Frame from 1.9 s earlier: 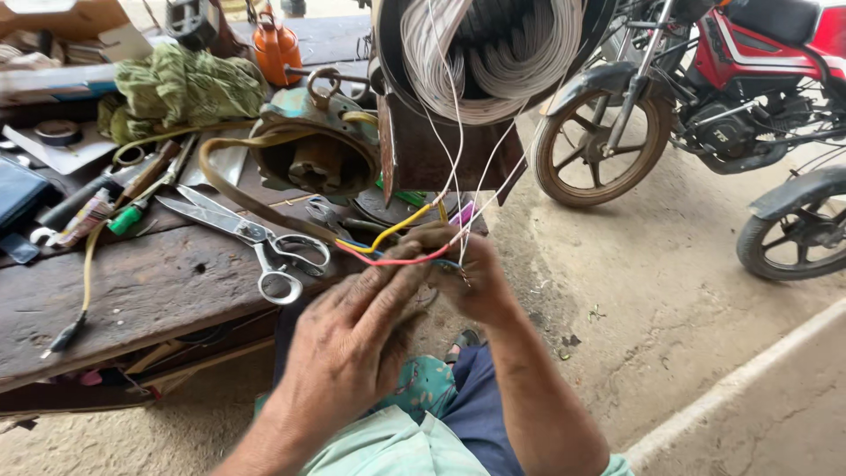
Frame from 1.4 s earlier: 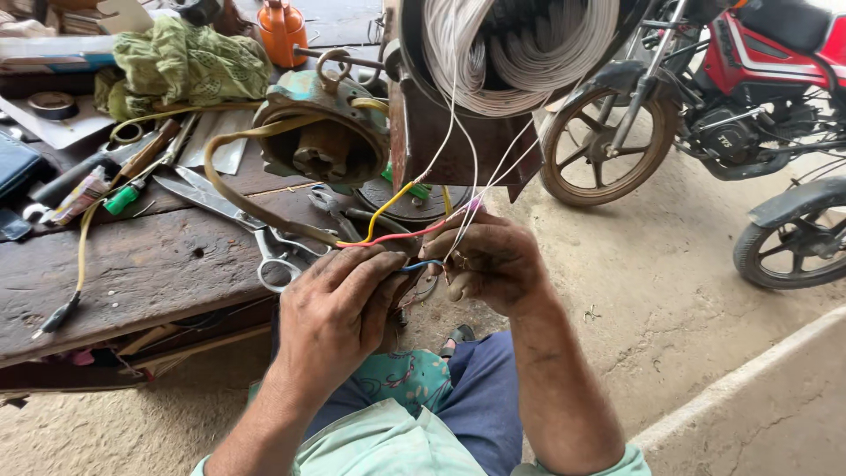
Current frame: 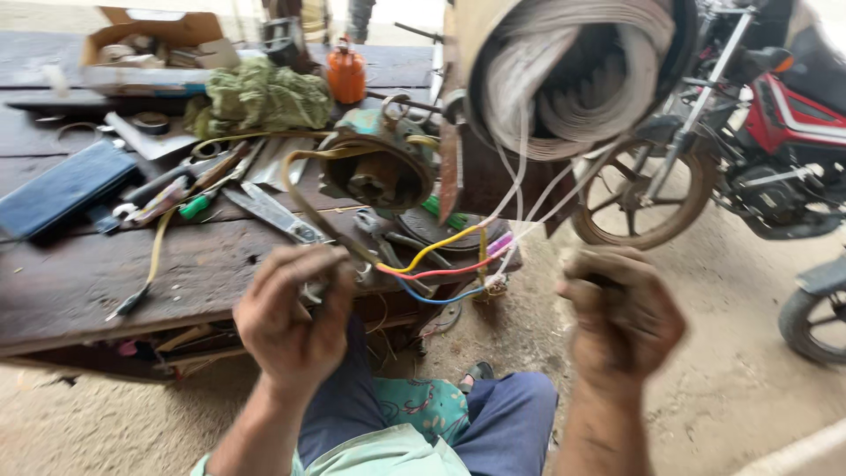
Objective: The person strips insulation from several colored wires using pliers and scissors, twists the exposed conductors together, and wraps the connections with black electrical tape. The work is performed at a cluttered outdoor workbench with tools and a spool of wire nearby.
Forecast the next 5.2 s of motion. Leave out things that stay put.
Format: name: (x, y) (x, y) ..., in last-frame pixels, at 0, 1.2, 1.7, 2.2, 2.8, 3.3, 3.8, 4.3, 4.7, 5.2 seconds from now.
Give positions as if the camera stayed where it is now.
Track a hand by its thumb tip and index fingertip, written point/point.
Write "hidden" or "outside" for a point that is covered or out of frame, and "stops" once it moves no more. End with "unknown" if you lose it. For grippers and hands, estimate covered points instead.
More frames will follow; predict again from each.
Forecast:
black electrical tape roll: (149, 123) (149, 123) (142, 117) (239, 208) (309, 283) (346, 312) (428, 295) (416, 337) (408, 345) (475, 321)
green rag: (264, 98) (264, 98) (264, 98) (264, 98) (264, 98) (321, 99) (302, 143) stops
left hand: (343, 266)/(335, 256) (136, 180)/(125, 176) (135, 127)/(136, 113) (222, 227)/(214, 213) (228, 126)/(182, 87) (311, 135)/(319, 119) (297, 223)/(291, 211) (396, 347)/(391, 312) (385, 346)/(378, 327) (443, 361)/(436, 300)
right hand: (584, 286)/(590, 266) (382, 381)/(383, 366) (363, 390)/(371, 373) (306, 290)/(309, 258) (300, 291)/(303, 275) (342, 326)/(341, 308) (435, 306)/(430, 288) (425, 327)/(412, 319) (418, 333)/(407, 325) (483, 297)/(475, 278)

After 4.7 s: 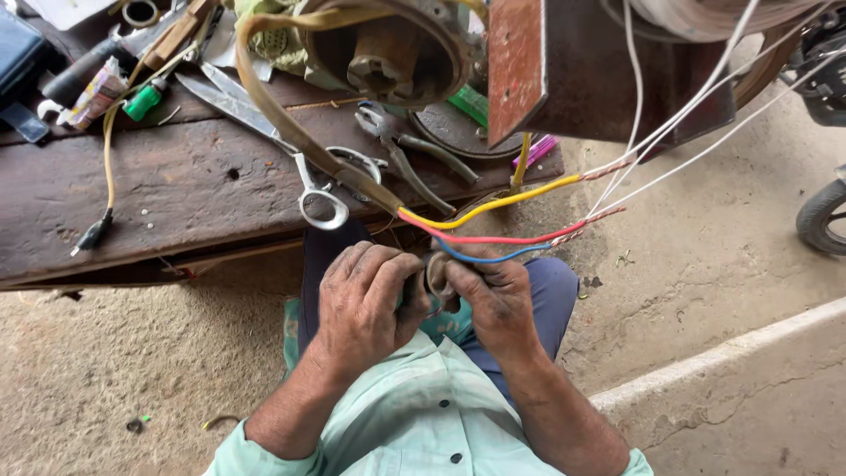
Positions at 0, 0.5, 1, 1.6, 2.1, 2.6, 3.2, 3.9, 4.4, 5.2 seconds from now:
black electrical tape roll: (439, 275) (528, 251) (543, 260) (560, 260) (554, 281) (514, 244) (549, 247) (541, 271) (545, 265) (552, 255)
cable with yellow, red and blue wires: (399, 212) (401, 215) (469, 235) (519, 239) (489, 203) (428, 200) (499, 188) (461, 172) (509, 186) (565, 195)
left hand: (418, 288)/(410, 268) (512, 344)/(516, 279) (514, 277)/(538, 244) (538, 259)/(543, 226) (490, 260)/(526, 210) (434, 260)/(453, 220) (489, 249)/(496, 217) (483, 244)/(498, 216) (502, 249)/(515, 218) (544, 239)/(550, 150)
right hand: (454, 268)/(440, 256) (537, 228)/(529, 204) (545, 235)/(530, 205) (559, 238)/(548, 215) (563, 269)/(533, 235) (502, 286)/(529, 200) (539, 224)/(511, 198) (583, 286)/(545, 188) (511, 176)/(502, 151) (528, 228)/(529, 199)

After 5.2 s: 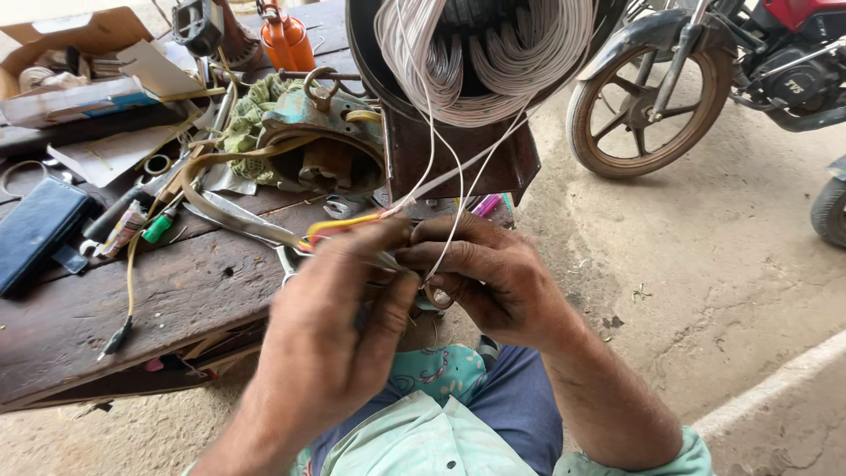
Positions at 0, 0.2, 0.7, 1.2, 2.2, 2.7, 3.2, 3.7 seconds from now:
black electrical tape roll: (436, 294) (430, 290) (433, 298) (415, 307) (432, 301) (439, 299) (459, 318) (444, 302)
cable with yellow, red and blue wires: (304, 245) (298, 252) (280, 255) (274, 276) (300, 282) (284, 272) (297, 274) (284, 280)
left hand: (417, 281)/(407, 213) (390, 289)/(392, 225) (388, 297)/(381, 269) (387, 320)/(381, 267) (419, 314)/(407, 280) (403, 301)/(395, 281) (408, 307)/(403, 284) (409, 313)/(395, 278)
right hand: (432, 275)/(417, 252) (431, 265)/(410, 250) (433, 276)/(412, 262) (453, 334)/(415, 239) (404, 245)/(392, 223) (433, 275)/(415, 261) (457, 295)/(432, 280) (473, 288)/(440, 291)

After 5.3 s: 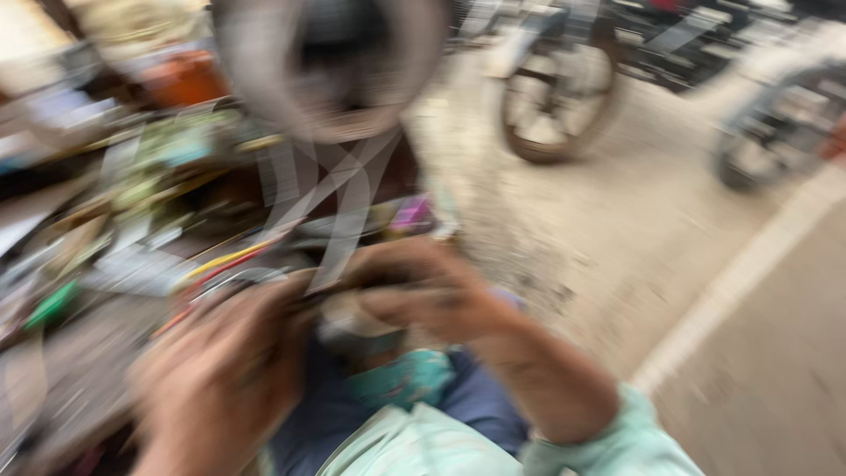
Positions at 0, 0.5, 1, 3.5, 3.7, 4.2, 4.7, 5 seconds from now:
black electrical tape roll: (354, 325) hidden hidden hidden (428, 251) (406, 251) (385, 253) (372, 253)
cable with yellow, red and blue wires: (178, 311) hidden hidden (223, 240) (225, 257) (240, 274) (233, 269) (229, 266)

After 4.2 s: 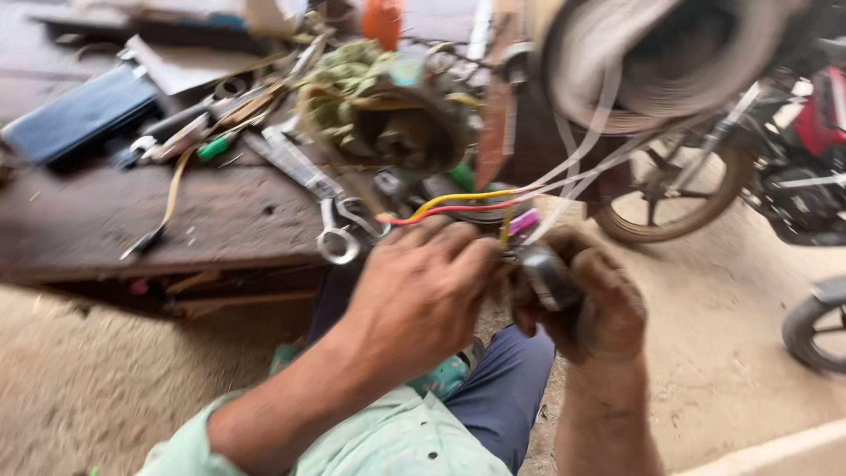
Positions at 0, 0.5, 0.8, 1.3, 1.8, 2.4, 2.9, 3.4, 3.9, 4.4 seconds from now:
black electrical tape roll: (546, 278) (523, 268) (509, 262) (487, 252) (498, 264) (504, 255) (521, 271) (543, 264) (554, 239) (507, 225)
cable with yellow, red and blue wires: (383, 218) (378, 210) (374, 205) (369, 196) (373, 187) (376, 195) (399, 203) (400, 201) (408, 214) (421, 218)
left hand: (484, 287)/(487, 269) (455, 271)/(454, 247) (606, 250)/(604, 229) (456, 257)/(451, 244) (462, 243)/(466, 220) (460, 266)/(482, 224) (495, 250)/(501, 229) (492, 244)/(494, 228) (503, 260)/(508, 236) (515, 267)/(515, 247)
right hand: (608, 278)/(552, 266) (468, 252)/(469, 228) (487, 231)/(485, 218) (490, 235)/(474, 223) (502, 248)/(498, 222) (509, 247)/(540, 179) (519, 272)/(519, 211) (560, 257)/(529, 199) (543, 270)/(548, 205) (542, 209)/(558, 212)

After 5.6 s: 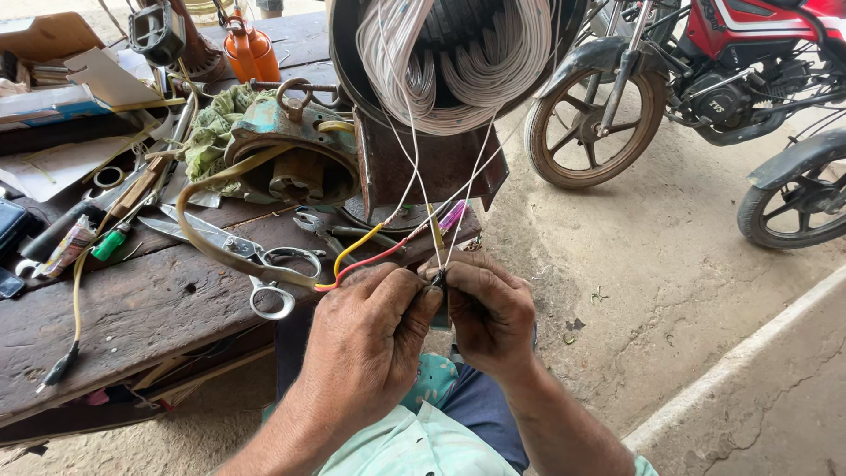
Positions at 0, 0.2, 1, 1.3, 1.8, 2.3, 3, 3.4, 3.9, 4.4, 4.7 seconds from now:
black electrical tape roll: (447, 315) (449, 321) (412, 266) (396, 243) (380, 239) (412, 246) (440, 274) (443, 280) (395, 248) (417, 288) (398, 243)
cable with yellow, red and blue wires: (317, 287) (316, 280) (277, 284) (295, 281) (238, 263) (237, 264) (239, 264) (271, 275) (257, 277) (254, 264) (266, 270)
left hand: (438, 297)/(421, 305) (433, 297)/(419, 295) (413, 292)/(413, 253) (403, 293)/(407, 263) (360, 283)/(360, 243) (376, 284)/(375, 262) (392, 286)/(391, 263) (405, 276)/(401, 251) (407, 293)/(400, 263) (393, 284)/(392, 257) (389, 302)/(393, 256)
right hand: (451, 285)/(445, 275) (463, 299)/(449, 286) (462, 270)/(428, 247) (454, 250)/(399, 244) (399, 240)/(372, 224) (442, 243)/(436, 218) (439, 258)/(416, 244) (470, 258)/(444, 269) (438, 277)/(434, 233) (436, 323)/(429, 284) (413, 259)/(412, 223)

